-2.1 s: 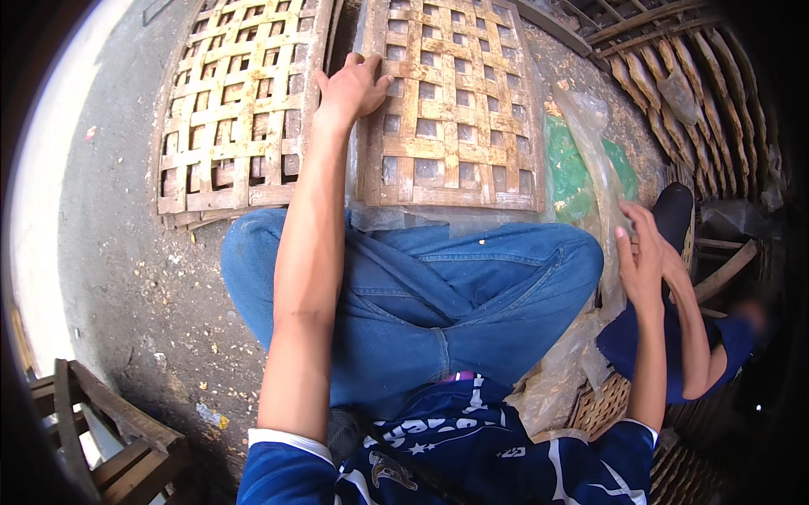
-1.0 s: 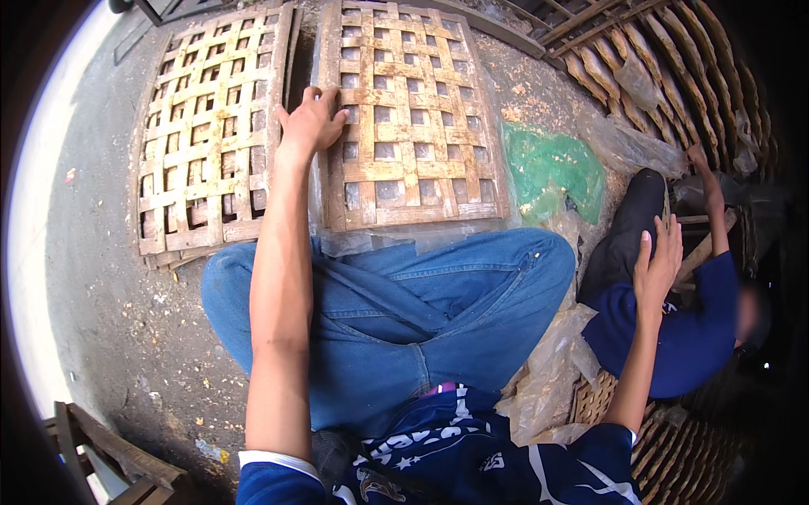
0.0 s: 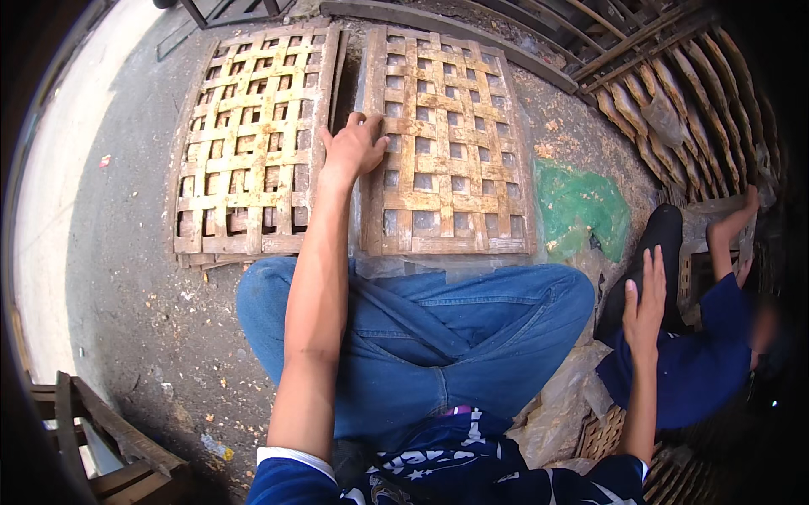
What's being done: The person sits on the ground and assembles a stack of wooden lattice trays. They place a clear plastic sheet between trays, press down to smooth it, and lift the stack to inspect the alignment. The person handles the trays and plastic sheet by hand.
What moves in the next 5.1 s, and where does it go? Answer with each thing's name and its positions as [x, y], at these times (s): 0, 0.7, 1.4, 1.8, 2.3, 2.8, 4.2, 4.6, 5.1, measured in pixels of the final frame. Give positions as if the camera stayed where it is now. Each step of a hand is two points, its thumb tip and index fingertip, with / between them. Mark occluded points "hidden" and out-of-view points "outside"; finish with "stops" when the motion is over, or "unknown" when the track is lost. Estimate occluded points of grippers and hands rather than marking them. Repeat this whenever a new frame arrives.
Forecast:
clear plastic sheet: [599, 280] [599, 280] [599, 280] [599, 280] [599, 280] [604, 291] [702, 186] [671, 106] [616, 35]
left hand: [383, 139]/[374, 116] [378, 143]/[370, 116] [366, 141]/[355, 115] [384, 178]/[378, 142] [380, 176]/[374, 140] [387, 178]/[380, 143] [380, 182]/[371, 146] [393, 156]/[378, 131] [412, 103]/[409, 101]
right hand: [623, 286]/[638, 254] [517, 191]/[530, 168] [513, 193]/[527, 179] [516, 187]/[533, 174] [583, 279]/[594, 257] [609, 254]/[610, 248] unknown

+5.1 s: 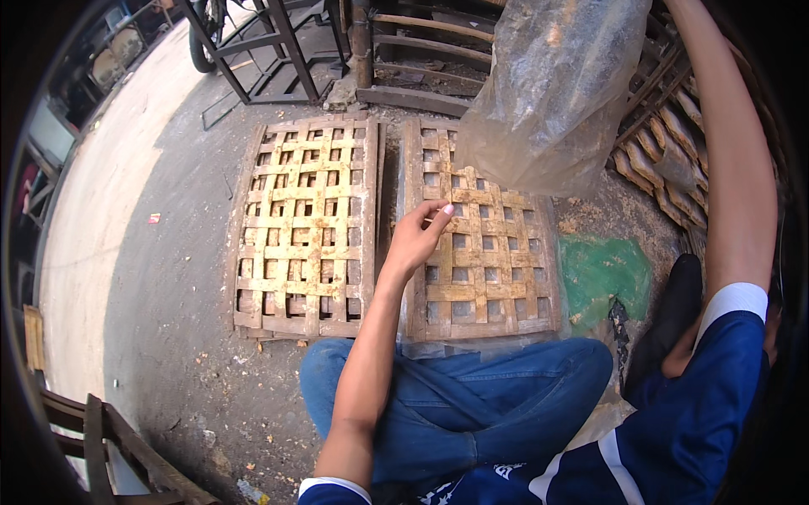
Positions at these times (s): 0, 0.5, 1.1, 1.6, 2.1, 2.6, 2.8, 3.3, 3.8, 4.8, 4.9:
clear plastic sheet: [612, 120] [504, 64] [522, 267] [524, 255] [510, 256] [505, 264] [499, 261] [499, 260] [498, 259] [494, 251] [497, 248]
left hand: [448, 209]/[445, 204] [419, 192]/[434, 196] [453, 219]/[411, 210] [495, 279]/[492, 240] [471, 275]/[476, 244] [388, 283]/[391, 241] [403, 262]/[392, 228] [412, 228]/[402, 232] [394, 231]/[382, 220] [395, 148]/[379, 153] [404, 147]/[388, 155]

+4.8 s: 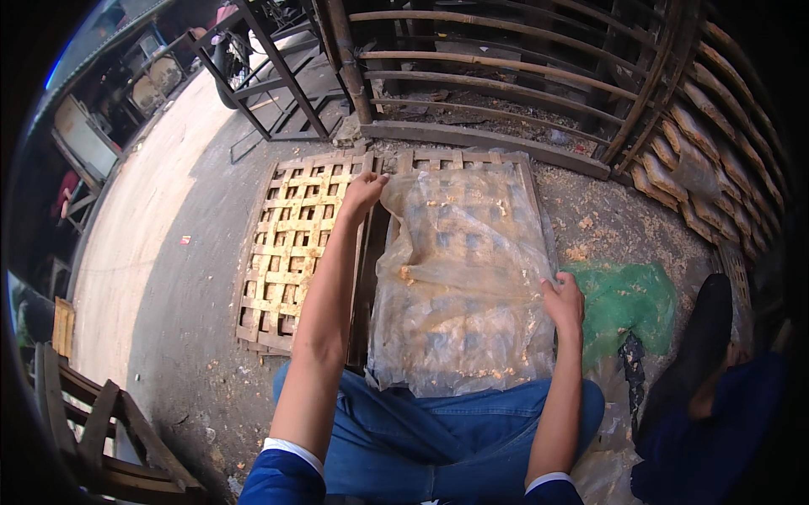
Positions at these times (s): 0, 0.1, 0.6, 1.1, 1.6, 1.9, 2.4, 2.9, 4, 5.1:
clear plastic sheet: [463, 280] [467, 280] [471, 262] [470, 269] stops
left hand: [390, 180]/[379, 185] [402, 179]/[390, 187] [404, 167]/[405, 150] [403, 199]/[386, 189] [392, 263]/[382, 255] [394, 263]/[377, 238] [413, 262]/[422, 247] [413, 258]/[415, 256] [166, 308]/[173, 284] [413, 279]/[410, 272]
right hand: [545, 281]/[562, 276] [550, 282]/[567, 277] [570, 280]/[579, 268] [561, 289]/[574, 278] [558, 282]/[568, 270] [562, 287]/[574, 273] [545, 277]/[558, 265] [543, 276]/[555, 265] [548, 272]/[561, 263] [544, 284]/[561, 272]

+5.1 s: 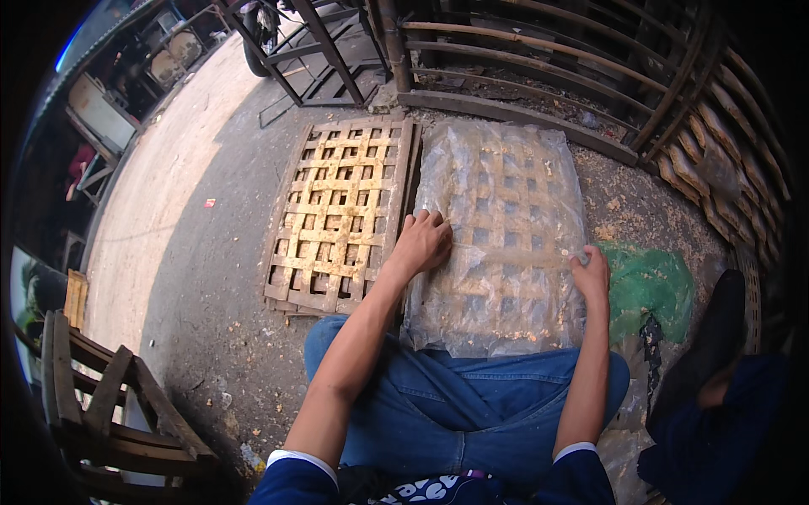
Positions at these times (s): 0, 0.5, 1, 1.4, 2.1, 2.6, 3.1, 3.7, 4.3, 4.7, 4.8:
left hand: [447, 243]/[444, 236] [450, 242]/[446, 241] [220, 231]/[218, 211] [297, 184]/[302, 180] [426, 214]/[425, 206] [426, 234]/[421, 202] [447, 230]/[446, 211] [448, 239]/[447, 232] [454, 234]/[452, 233] [290, 183]/[302, 167] [231, 225]/[241, 193]
right hand: [572, 257]/[588, 248] [572, 260]/[589, 247] [578, 260]/[595, 247] [585, 261]/[597, 252] [576, 253]/[584, 245] [573, 263]/[589, 243] [564, 254]/[567, 244] [566, 256]/[570, 254] [605, 239]/[609, 233] [586, 242]/[592, 233] [588, 247]/[594, 241]

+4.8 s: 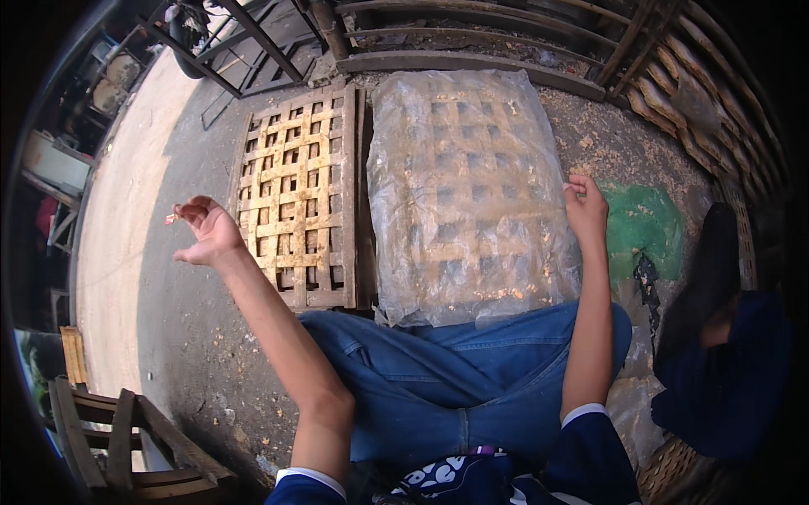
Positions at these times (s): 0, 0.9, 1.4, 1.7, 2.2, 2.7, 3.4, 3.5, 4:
left hand: [182, 243]/[183, 208] [164, 285]/[159, 246] [305, 151]/[319, 145] [405, 202]/[405, 188] [407, 209]/[406, 202] [410, 200]/[405, 195] [408, 204]/[401, 200] [410, 201]/[403, 198] [412, 202]/[408, 183]
right hand: [564, 191]/[569, 182] [545, 243]/[549, 234] [552, 239]/[554, 238] [618, 174]/[622, 165] [583, 176]/[581, 170] [576, 177]/[571, 173] [547, 271]/[550, 257] [548, 268]/[550, 255] [558, 275]/[554, 263]

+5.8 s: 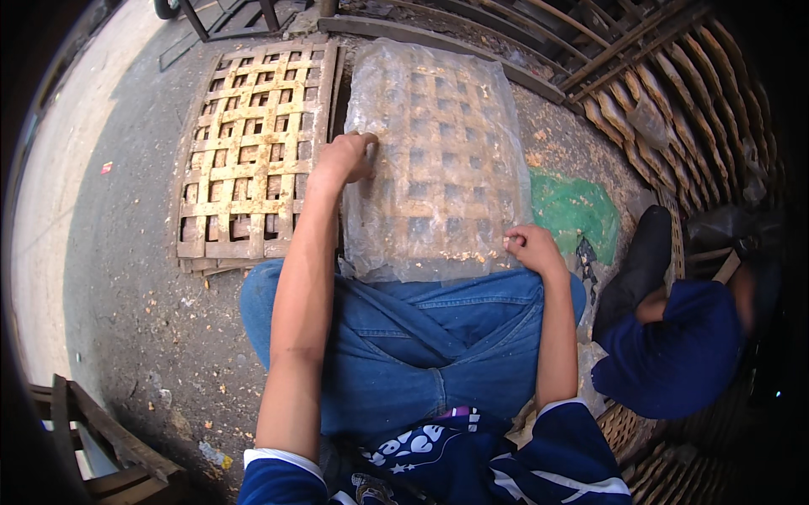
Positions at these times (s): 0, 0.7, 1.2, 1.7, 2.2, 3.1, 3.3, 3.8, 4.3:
left hand: [367, 171]/[373, 141] [366, 169]/[372, 138] [366, 170]/[347, 121] [371, 178]/[359, 122] stops
right hand: [509, 246]/[511, 236] [511, 246]/[516, 237] [520, 233]/[534, 221] [536, 227]/[547, 214] [512, 237]/[522, 230] [526, 227]/[536, 208] [543, 218]/[559, 206] [486, 253]/[490, 242] [495, 246]/[493, 243]

